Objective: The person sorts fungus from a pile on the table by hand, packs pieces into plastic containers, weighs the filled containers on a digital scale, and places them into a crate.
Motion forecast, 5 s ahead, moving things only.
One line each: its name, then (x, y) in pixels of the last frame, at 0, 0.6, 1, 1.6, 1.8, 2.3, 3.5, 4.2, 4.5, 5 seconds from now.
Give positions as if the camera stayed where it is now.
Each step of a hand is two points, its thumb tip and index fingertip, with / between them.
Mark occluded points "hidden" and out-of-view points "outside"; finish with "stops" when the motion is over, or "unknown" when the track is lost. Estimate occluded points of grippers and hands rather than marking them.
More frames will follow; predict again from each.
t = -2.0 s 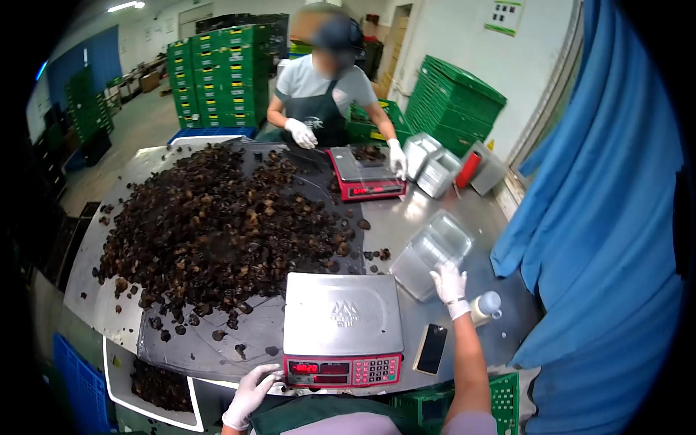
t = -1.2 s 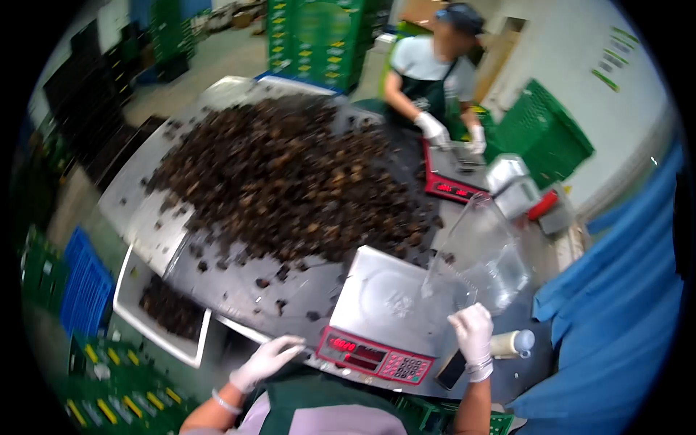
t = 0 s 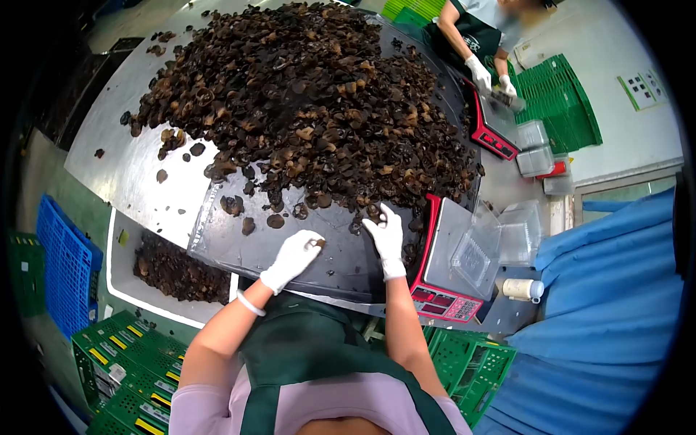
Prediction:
small brown fungus piece: (318, 243) (289, 244) (221, 299) (289, 411) (306, 432) (328, 427) (290, 308) hidden hidden hidden
small cluster of brown fungus: (375, 214) (357, 237) (288, 209) (285, 367) (299, 424) (318, 416) (287, 287) (432, 273) (472, 266) (472, 266)
left hand: (319, 248)/(321, 240) (283, 242)/(292, 232) (222, 301)/(228, 289) (284, 407)/(274, 397) (304, 427)/(289, 424) outside (272, 304)/(273, 288) (266, 248)/(262, 220) (302, 232)/(306, 212) (311, 199)/(315, 182)
right hand: (365, 224)/(378, 211) (362, 245)/(357, 232) (295, 218)/(293, 201) (275, 351)/(265, 350) (285, 404)/(287, 409) (307, 418)/(304, 418) (283, 286)/(268, 288) (454, 257)/(468, 244) (327, 251)/(325, 231) (332, 204)/(329, 173)

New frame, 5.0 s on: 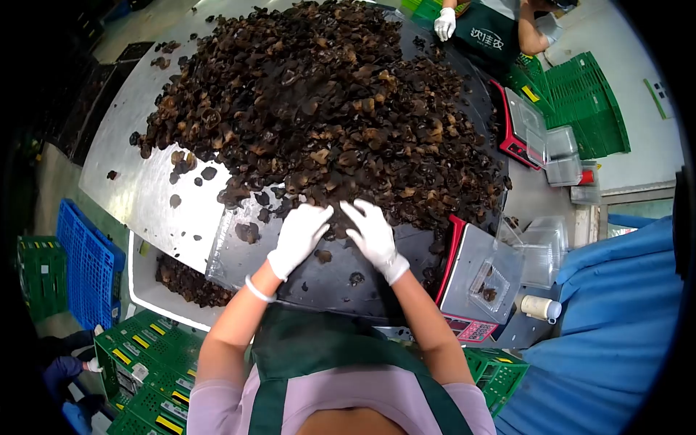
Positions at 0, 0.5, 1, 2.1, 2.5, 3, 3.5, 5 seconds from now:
small handful of dark fungus: hidden hidden (295, 269) (295, 269) (295, 269) (286, 269) hidden (339, 251)
large handful of dark fungus: hidden hidden (354, 292) (354, 292) (354, 292) (344, 275) hidden (388, 264)
left hand: (327, 229)/(330, 212) (322, 251)/(322, 227) (281, 281)/(279, 266) (249, 266)/(241, 247) (291, 285)/(282, 253) (296, 277)/(293, 253) (310, 277)/(308, 262) (334, 238)/(349, 226)
right hand: (349, 234)/(345, 203) (340, 257)/(346, 226) (368, 301)/(377, 276) (364, 272)/(368, 262) (360, 283)/(371, 260) (332, 286)/(341, 265) (318, 290)/(313, 245) (414, 254)/(398, 230)

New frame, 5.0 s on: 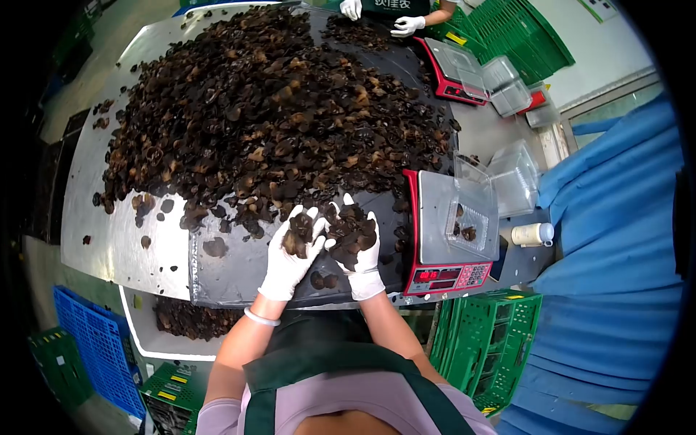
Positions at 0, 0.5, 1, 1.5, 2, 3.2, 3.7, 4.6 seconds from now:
small handful of dark fungus: (299, 235) (430, 205) (465, 229) stops
large handful of dark fungus: (351, 234) (485, 219) (478, 231) stops
flat dark fungus piece: hidden hidden hidden hidden hidden (249, 213) (333, 251) (347, 240)
curled brown-black fungus piece: hidden hidden hidden hidden hidden hidden (240, 239) (303, 256)
left hand: (287, 223)/(299, 207) (431, 190)/(438, 185) (478, 209)/(480, 198) (350, 241)/(348, 230) (324, 290)/(318, 277) (260, 313)/(257, 313) (232, 244)/(228, 231) (295, 256)/(301, 249)
right hand: (372, 214)/(347, 197) (508, 207)/(493, 190) (503, 214)/(500, 211) (516, 227)/(514, 223) (382, 277)/(377, 267) (261, 226)/(250, 211) (336, 233)/(326, 224) (356, 242)/(343, 240)

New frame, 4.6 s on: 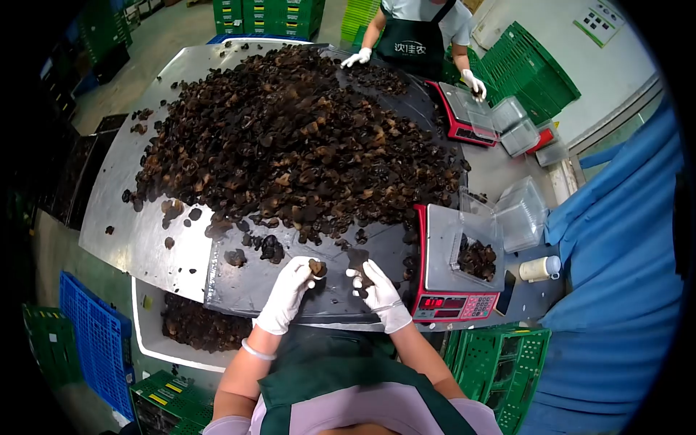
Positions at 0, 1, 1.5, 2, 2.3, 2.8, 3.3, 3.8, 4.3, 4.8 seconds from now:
flat dark fungus piece: (358, 261) (469, 276) (479, 247) hidden hidden hidden hidden hidden hidden hidden
curled brown-black fungus piece: (316, 269) (457, 272) (447, 263) (380, 301) hidden hidden hidden hidden hidden hidden
black fungus clump: (271, 249) (271, 249) (271, 249) (271, 249) (271, 249) (271, 249) (271, 249) (269, 245) (275, 248) (318, 249)
left hand: (309, 267)/(315, 263) (454, 269)/(453, 267) (442, 261)/(441, 259) (372, 301)/(371, 297) (216, 348)/(207, 343) (214, 327)/(206, 320) (236, 269)/(226, 253) (245, 266)/(238, 253) (223, 279)/(221, 270) (204, 295)/(193, 284)
right hand: (366, 263)/(355, 261) (467, 280)/(468, 262) (481, 249)/(483, 243) (484, 243)/(482, 242) (351, 351)/(342, 339) (351, 306)/(357, 300) (307, 283)/(305, 268) (267, 252)/(263, 235) (273, 248)/(273, 233) (317, 242)/(306, 236)

